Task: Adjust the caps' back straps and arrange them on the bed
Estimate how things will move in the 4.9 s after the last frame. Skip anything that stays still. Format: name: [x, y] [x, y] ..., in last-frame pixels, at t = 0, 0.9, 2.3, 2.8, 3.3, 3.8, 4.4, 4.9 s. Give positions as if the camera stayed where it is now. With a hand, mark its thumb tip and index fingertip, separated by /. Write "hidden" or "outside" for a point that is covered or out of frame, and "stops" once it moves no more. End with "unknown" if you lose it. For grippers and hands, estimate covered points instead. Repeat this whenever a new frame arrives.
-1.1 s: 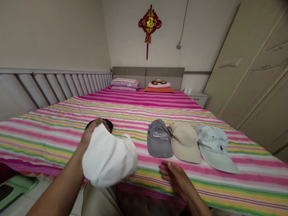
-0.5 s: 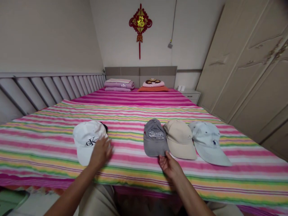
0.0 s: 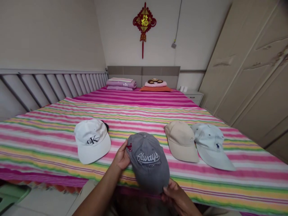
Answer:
gray Always cap: [148, 161] [158, 200] outside [155, 215] [156, 213] [157, 211] [157, 210] [155, 211]
left hand: [129, 141]/[134, 140] [148, 171]/[152, 165] [158, 179]/[155, 182] [157, 181]/[154, 183] [158, 182]/[156, 183] [156, 180]/[157, 183] [159, 181]/[156, 182] [158, 182]/[154, 182]
right hand: [164, 189]/[161, 183] [173, 179]/[166, 175] [171, 173]/[169, 181] [162, 187]/[153, 180] [164, 183]/[161, 186] [162, 180]/[158, 185] [164, 177]/[160, 173] [162, 184]/[154, 182]

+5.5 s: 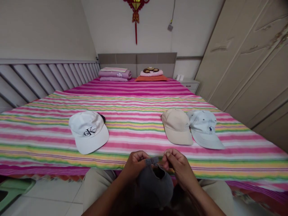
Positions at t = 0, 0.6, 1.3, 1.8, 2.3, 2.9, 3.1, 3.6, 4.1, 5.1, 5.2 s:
gray Always cap: [156, 184] [157, 186] [152, 183] [133, 148] [84, 127] stops
beige cap: [177, 126] [177, 126] [177, 126] [177, 126] [177, 126] [170, 125] [158, 137] [157, 177] [164, 188] [161, 187] [160, 187]
left hand: [153, 161]/[150, 162] [153, 164]/[150, 163] [144, 154]/[146, 151] [116, 138]/[119, 134] [65, 113]/[57, 112] [139, 152]/[142, 149] [135, 133]/[141, 134] [145, 150]/[150, 152] [154, 159]/[154, 157] [152, 156]/[148, 160] [150, 153]/[147, 158]
right hand: [166, 152]/[165, 158] [161, 159]/[160, 163] [158, 176]/[156, 175] [177, 146]/[169, 140] [186, 148]/[188, 149] [177, 142]/[181, 142] [171, 162]/[172, 159] [173, 150]/[163, 146] [165, 154]/[167, 159] [166, 149]/[171, 156] [172, 143]/[174, 151]

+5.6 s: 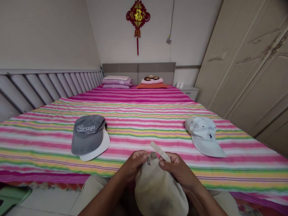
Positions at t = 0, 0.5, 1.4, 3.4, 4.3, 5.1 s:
beige cap: [160, 190] [152, 174] hidden [98, 131] stops
light blue polo cap: [205, 135] [205, 135] [205, 135] [157, 168] [154, 192] [156, 191]
left hand: [148, 156]/[150, 161] [124, 169]/[128, 165] unknown
right hand: [160, 163]/[159, 163] [172, 145]/[169, 142] [171, 156]/[169, 155] [169, 178]/[168, 179] [157, 168]/[162, 167] [165, 154]/[170, 162]

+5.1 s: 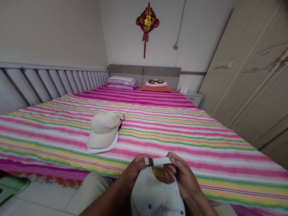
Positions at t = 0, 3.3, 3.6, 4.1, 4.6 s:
light blue polo cap: [157, 193] [101, 126] [101, 124] stops
left hand: [150, 164]/[149, 165] [87, 135]/[87, 135] [107, 135]/[106, 131] [110, 124]/[108, 127] [108, 120]/[104, 114]
right hand: [168, 157]/[172, 166] [177, 162]/[177, 160] stops

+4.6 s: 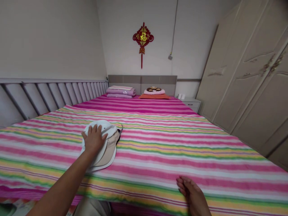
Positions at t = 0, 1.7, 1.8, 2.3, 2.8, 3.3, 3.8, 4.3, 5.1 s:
light blue polo cap: [99, 138] [95, 143] [95, 143] [95, 143] [95, 143] [95, 143] [96, 141] [94, 134] [158, 171]
left hand: [105, 133]/[101, 127] [131, 191]/[130, 202] [128, 182]/[128, 194] [126, 155]/[119, 168] [126, 149]/[123, 164] [121, 151]/[119, 167] [85, 168]/[84, 172] [82, 152]/[80, 150] [135, 199]/[143, 192]
right hand: [182, 178]/[182, 177] [161, 194]/[167, 206] [163, 187]/[170, 199] [178, 155]/[172, 169] [181, 150]/[171, 164] [170, 155]/[164, 167] [154, 188]/[158, 197] [155, 189]/[159, 200] [170, 162]/[165, 156]

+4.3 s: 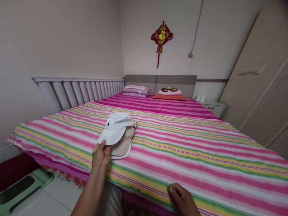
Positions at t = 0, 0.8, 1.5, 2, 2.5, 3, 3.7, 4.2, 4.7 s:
light blue polo cap: [116, 127] [175, 168] [177, 181] [178, 194] [179, 204] outside outside outside outside
left hand: [106, 140]/[105, 138] [150, 190]/[158, 186] [147, 167]/[155, 166] [148, 169]/[151, 173] [148, 172]/[152, 167] [160, 176]/[162, 174] [166, 172]/[166, 176] [174, 175]/[175, 169] [178, 182]/[178, 177]
right hand: [169, 186]/[173, 197] [188, 162]/[182, 156] [200, 186]/[195, 185] [211, 194]/[205, 189] [208, 209]/[195, 187] [221, 210]/[200, 200] [231, 208]/[212, 198] [212, 189]/[206, 194] [184, 187]/[184, 190]

